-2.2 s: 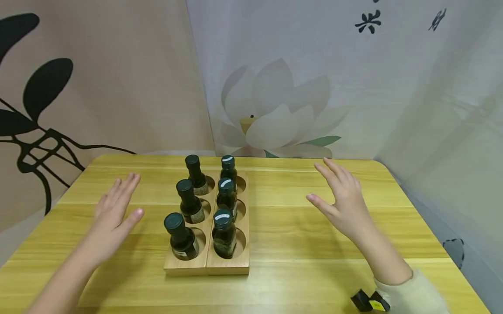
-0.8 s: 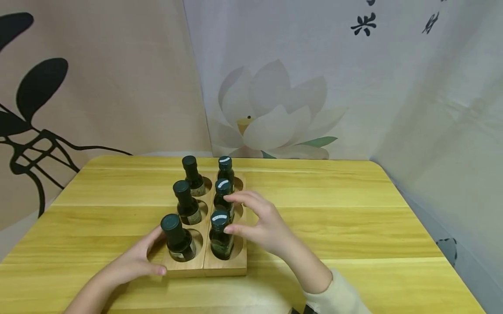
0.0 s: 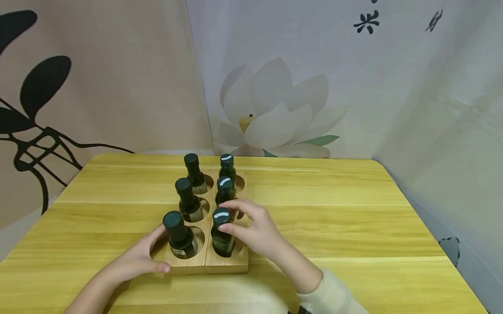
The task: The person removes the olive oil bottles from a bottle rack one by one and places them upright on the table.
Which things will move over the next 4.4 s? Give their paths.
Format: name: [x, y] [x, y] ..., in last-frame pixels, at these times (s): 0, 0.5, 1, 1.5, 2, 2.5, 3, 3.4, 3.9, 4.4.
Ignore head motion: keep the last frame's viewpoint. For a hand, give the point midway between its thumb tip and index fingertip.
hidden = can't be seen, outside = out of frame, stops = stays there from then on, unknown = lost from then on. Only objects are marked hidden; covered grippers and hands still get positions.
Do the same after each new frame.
small green olive oil bottle: [223, 235] [224, 231] [233, 216] [253, 193] [269, 172] [274, 157] [274, 157] [272, 171] [270, 180] [270, 181]
right hand: [214, 217] [218, 214] [229, 198] [251, 173] [269, 149] [274, 133] [272, 134] [270, 150] [268, 161] [269, 162]

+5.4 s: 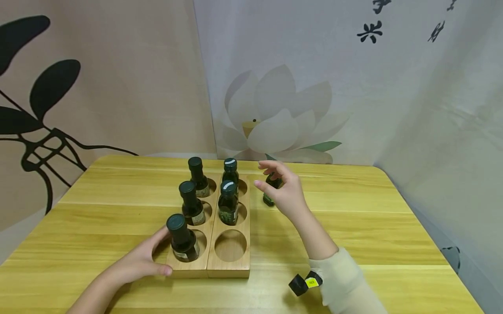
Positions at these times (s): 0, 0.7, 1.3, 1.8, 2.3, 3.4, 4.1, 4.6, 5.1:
small green olive oil bottle: [228, 205] [228, 205] [228, 205] [229, 204] [231, 198] [261, 184] [293, 178] [306, 172] [303, 172]
right hand: [252, 173] [229, 188] [221, 188] [222, 186] [225, 181] [259, 162] [294, 156] [308, 149] [306, 151]

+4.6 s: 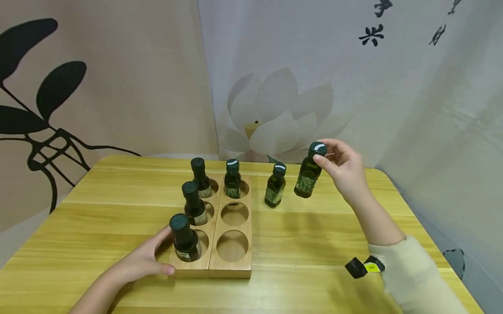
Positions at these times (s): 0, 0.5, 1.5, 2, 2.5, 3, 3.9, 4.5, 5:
small green olive oil bottle: [310, 172] [306, 172] [299, 187] stops
right hand: [310, 150] [308, 152] [301, 170] [300, 171] [291, 158] [257, 154] [226, 165] [226, 165] [227, 158]

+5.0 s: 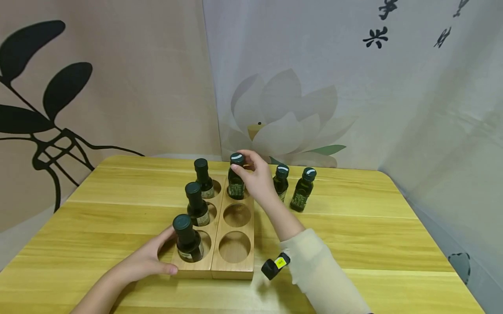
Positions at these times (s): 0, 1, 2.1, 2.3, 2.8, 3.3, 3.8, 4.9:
small green olive oil bottle: [237, 178] [255, 176] [310, 180] [320, 180] [339, 178] [341, 176] [337, 185] [330, 194]
right hand: [230, 159] [251, 152] [311, 155] [320, 156] [339, 156] [341, 155] [337, 165] [336, 167]

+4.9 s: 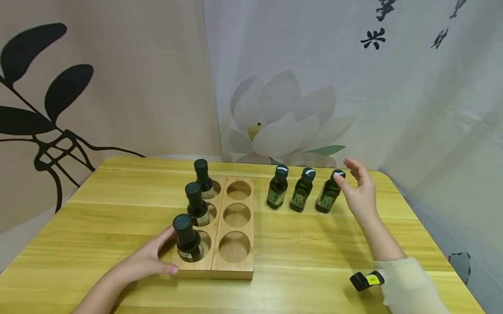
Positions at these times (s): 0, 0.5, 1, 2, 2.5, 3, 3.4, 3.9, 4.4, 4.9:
dark round bottle with white label: [189, 240] [189, 240] [189, 240] [189, 240] [188, 241] [187, 240] [187, 239] [188, 230] [199, 214] [226, 199]
right hand: [335, 167] [313, 168] [264, 181] [191, 214] [176, 222] [174, 223] [175, 222] [176, 211] [189, 192] [218, 175]

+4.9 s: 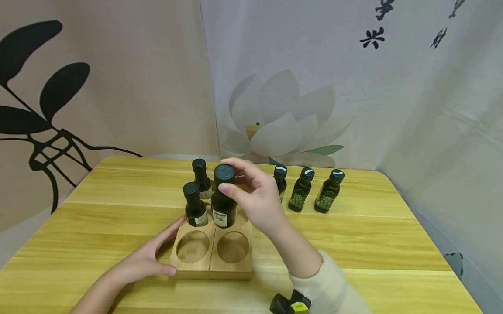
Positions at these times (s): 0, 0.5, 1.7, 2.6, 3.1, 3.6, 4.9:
dark round bottle with white label: [224, 199] [251, 191] [282, 194] [279, 208] stops
right hand: [216, 175] [247, 167] [280, 173] [277, 190] [276, 192] [278, 188] [215, 185]

